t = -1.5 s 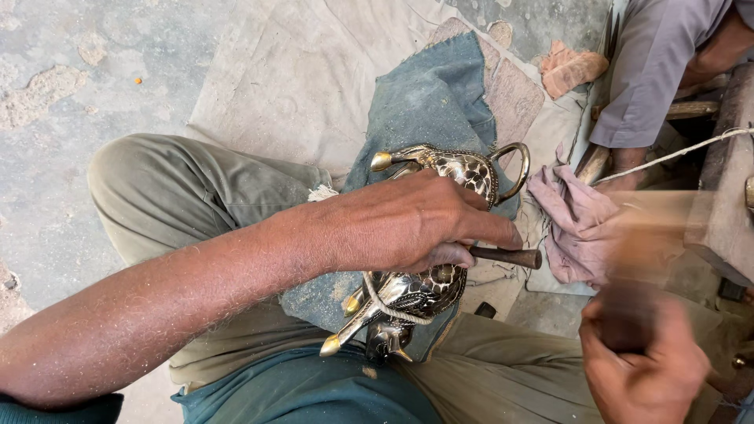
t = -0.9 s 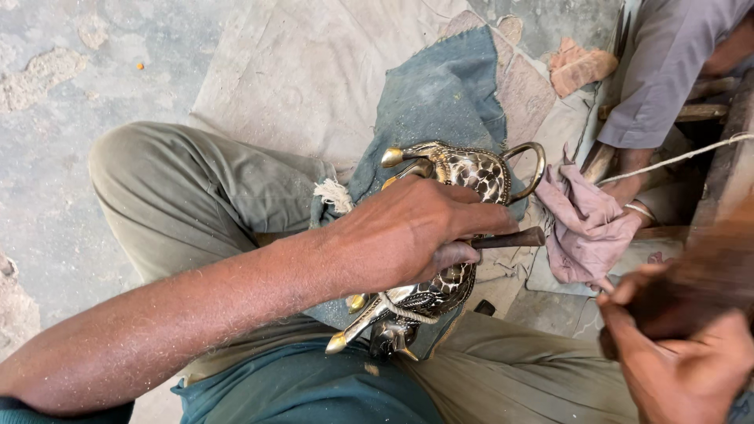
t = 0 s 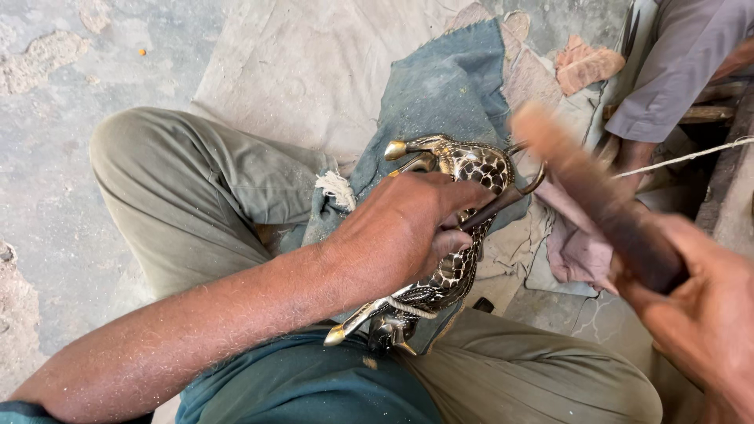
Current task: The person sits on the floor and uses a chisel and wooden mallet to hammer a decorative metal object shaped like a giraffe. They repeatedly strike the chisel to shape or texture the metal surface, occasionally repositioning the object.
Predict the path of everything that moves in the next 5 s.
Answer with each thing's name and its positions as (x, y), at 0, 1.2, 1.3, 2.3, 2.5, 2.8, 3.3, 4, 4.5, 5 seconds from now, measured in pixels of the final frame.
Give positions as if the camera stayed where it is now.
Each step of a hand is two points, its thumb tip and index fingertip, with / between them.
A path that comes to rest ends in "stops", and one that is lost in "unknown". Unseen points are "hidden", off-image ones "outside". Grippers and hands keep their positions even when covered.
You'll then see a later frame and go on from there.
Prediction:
dark metal chisel: (483, 213) (521, 174) (524, 176) (557, 223) (570, 239) (569, 258) (609, 273) (647, 286) (596, 306) (603, 316)
wooden mallet stick: (603, 203) (693, 127) (699, 120) (721, 178) outside (677, 270) outside (707, 362) (594, 345) (602, 370)
left hand: (473, 250)/(486, 200) (521, 211)/(523, 157) (522, 214)/(525, 159) (539, 255)/(565, 202) (557, 267)/(589, 213) (553, 281)/(590, 230) (593, 292)/(652, 249) (605, 306)/(673, 273) (570, 304)/(626, 301) (590, 296)/(628, 320)
right hand: (613, 276)/(616, 244) (734, 213)/outside (745, 215)/outside (711, 280)/(745, 249) (737, 292)/outside (684, 323)/(712, 297) (664, 360)/(713, 348) (600, 333)/(643, 334) (515, 356)/(548, 342) (531, 358)/(556, 359)

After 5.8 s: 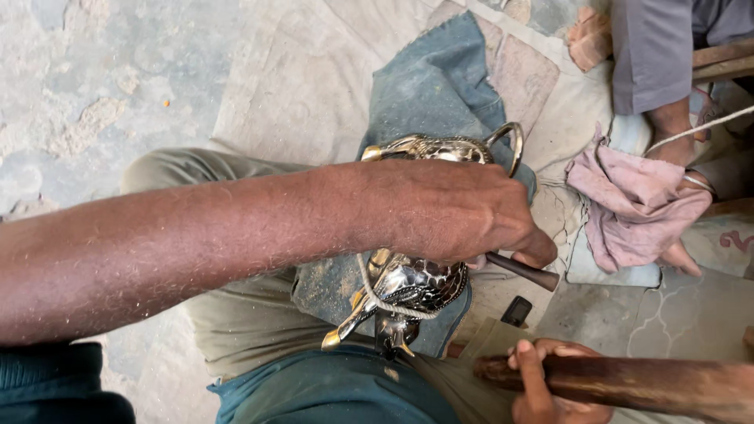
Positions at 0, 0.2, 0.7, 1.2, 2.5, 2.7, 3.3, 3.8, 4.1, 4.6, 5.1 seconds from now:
dark metal chisel: (512, 266) (506, 262) (485, 248) (462, 195) (404, 220) (403, 215) (379, 234) (360, 220) (452, 264) (470, 275) (461, 305)
wooden mallet stick: (624, 384) (631, 357) (582, 301) (613, 302) (534, 165) (507, 108) (475, 176) (600, 95) (665, 289) (672, 371) (566, 340)
left hand: (489, 261)/(550, 255) (473, 272)/(534, 253) (458, 255)/(499, 226) (453, 237)/(478, 168) (417, 249)/(398, 232) (416, 248)/(402, 220) (399, 252)/(369, 255) (379, 252)/(367, 204) (425, 297)/(474, 236) (441, 301)/(496, 266) (436, 318)/(492, 306)
right hand: (527, 353)/(558, 352) (537, 336)/(561, 341) (553, 353)/(578, 339) (532, 332)/(546, 321) (624, 213)/(601, 149) (589, 170)/(553, 109) (579, 169)/(504, 118) (618, 211)/(621, 160) (544, 338)/(579, 315) (581, 371)/(607, 350) (530, 360)/(551, 355)

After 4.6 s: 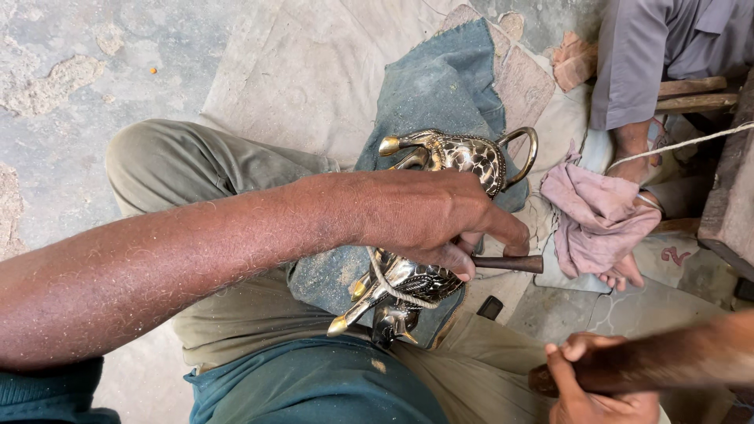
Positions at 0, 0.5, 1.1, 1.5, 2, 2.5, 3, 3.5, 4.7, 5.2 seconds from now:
dark metal chisel: (500, 263) (489, 290) (494, 314) (481, 329) (462, 344) (453, 344) (449, 344) (443, 335) (435, 198) (472, 170)
wooden mallet stick: (654, 359) (557, 332) (589, 411) (563, 417) (524, 412) (508, 390) outside outside (552, 294) (587, 157)
left hand: (470, 286)/(524, 255) (463, 302)/(521, 291) (461, 313)/(532, 313) (465, 311)/(506, 331) (446, 326)/(470, 334) (450, 322)/(461, 323) (431, 318)/(448, 319) (408, 322)/(468, 340) (431, 225)/(447, 179) (471, 206)/(478, 155)
right hand: (571, 361)/(597, 341) (522, 351)/(544, 346) (493, 389)/(522, 386) (472, 390)/(501, 391) (450, 376)/(463, 385) (450, 380)/(466, 386) (461, 392)/(461, 389) (484, 393)/(489, 402) (510, 328)/(533, 287) (586, 221)/(612, 170)

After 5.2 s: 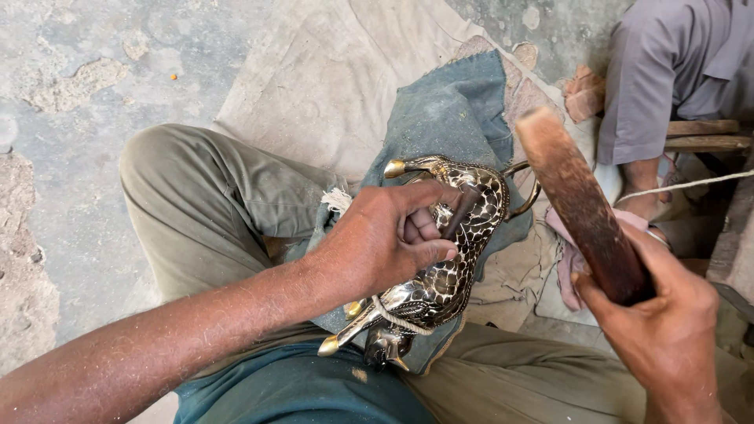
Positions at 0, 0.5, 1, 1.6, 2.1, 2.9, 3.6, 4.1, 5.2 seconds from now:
dark metal chisel: (459, 216) (478, 210) (467, 205) (458, 205) (452, 206) (448, 210) (448, 214) (440, 219) (390, 301)
wooden mallet stick: (586, 210) (607, 160) (673, 147) (614, 138) (570, 163) (644, 134) (587, 148) (611, 132) (562, 319)
left hand: (456, 254)/(467, 200) (470, 247)/(484, 193) (458, 245)/(468, 192) (453, 244)/(457, 189) (447, 246)/(451, 190) (445, 250)/(447, 204) (444, 253)/(443, 210) (444, 259)/(438, 224) (376, 331)/(402, 288)
right hand: (581, 277)/(611, 226) (599, 242)/(621, 202) (608, 239)/(617, 215) (611, 233)/(627, 188) (596, 234)/(602, 185) (610, 231)/(620, 186) (617, 227)/(621, 188) (623, 230)/(627, 192) (577, 378)/(589, 322)

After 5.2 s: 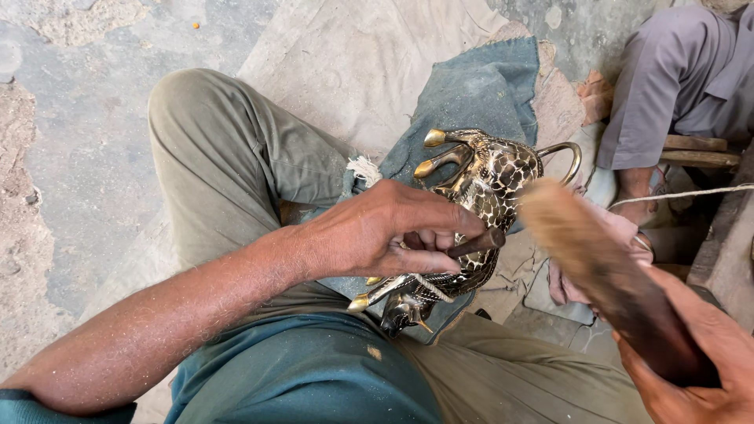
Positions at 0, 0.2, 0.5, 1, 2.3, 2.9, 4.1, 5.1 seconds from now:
dark metal chisel: (471, 246) (475, 241) (474, 242) (468, 246) (436, 226) (444, 234) (491, 214) (537, 265)
wooden mallet stick: (613, 283) (719, 267) (727, 312) (744, 344) (652, 282) (667, 275) (536, 289) (631, 409)
left hand: (455, 274)/(484, 234) (457, 272)/(487, 230) (452, 274)/(486, 230) (444, 275)/(480, 233) (425, 269)/(440, 224) (433, 266)/(451, 210) (472, 252)/(499, 200) (500, 282)/(557, 264)
right hand: (624, 337)/(642, 284) (619, 336)/(635, 310) (620, 332)/(642, 297) (625, 339)/(657, 305) (609, 347)/(640, 327) (661, 321)/(700, 270) (538, 347)/(563, 299) (539, 385)/(567, 376)

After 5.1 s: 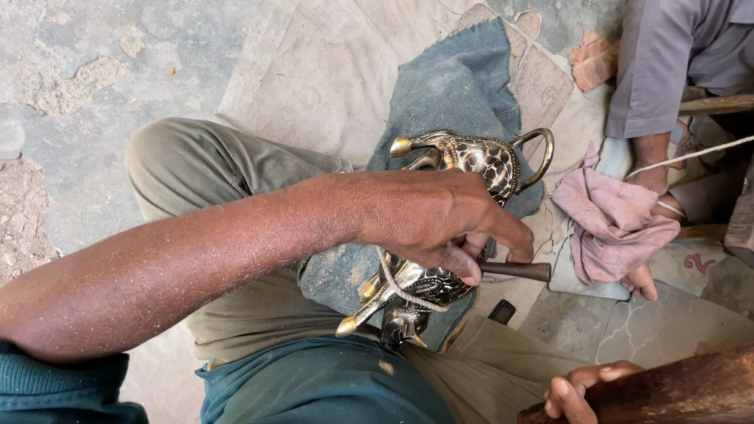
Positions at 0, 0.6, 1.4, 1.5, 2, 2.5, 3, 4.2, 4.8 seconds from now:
patterned brass animal figurine: (441, 272) (441, 272) (441, 272) (441, 272) (444, 250) (459, 216) (450, 253) (442, 284) (469, 288)
dark metal chisel: (508, 270) (503, 280) (392, 170) (371, 174) (409, 114) (437, 57) hidden hidden (456, 259)
wooden mallet stick: (660, 395) (575, 325) (499, 360) (464, 360) (436, 366) stops
blue-grey cloth: (450, 108) (450, 108) (450, 108) (450, 108) (442, 130) (463, 122) (455, 141) stops
white frayed rope loop: (395, 286) (395, 286) (395, 286) (395, 286) (381, 294) (400, 256) (419, 312) (444, 285) (481, 233)
left hand: (471, 293)/(529, 266) (469, 302)/(517, 273) (395, 230)/(401, 176) (374, 205)/(377, 172) (446, 170)/(461, 94) (468, 117)/(481, 25) (408, 293)/(428, 231) (405, 310)/(425, 226) (439, 274)/(466, 255)
right hand: (555, 380)/(583, 367) (552, 372)/(566, 359) (484, 403)/(506, 380) (476, 398)/(495, 369) (475, 249)/(539, 211) (512, 189)/(569, 152) (497, 243)/(482, 227) (502, 261)/(497, 244) (481, 329)/(497, 306)

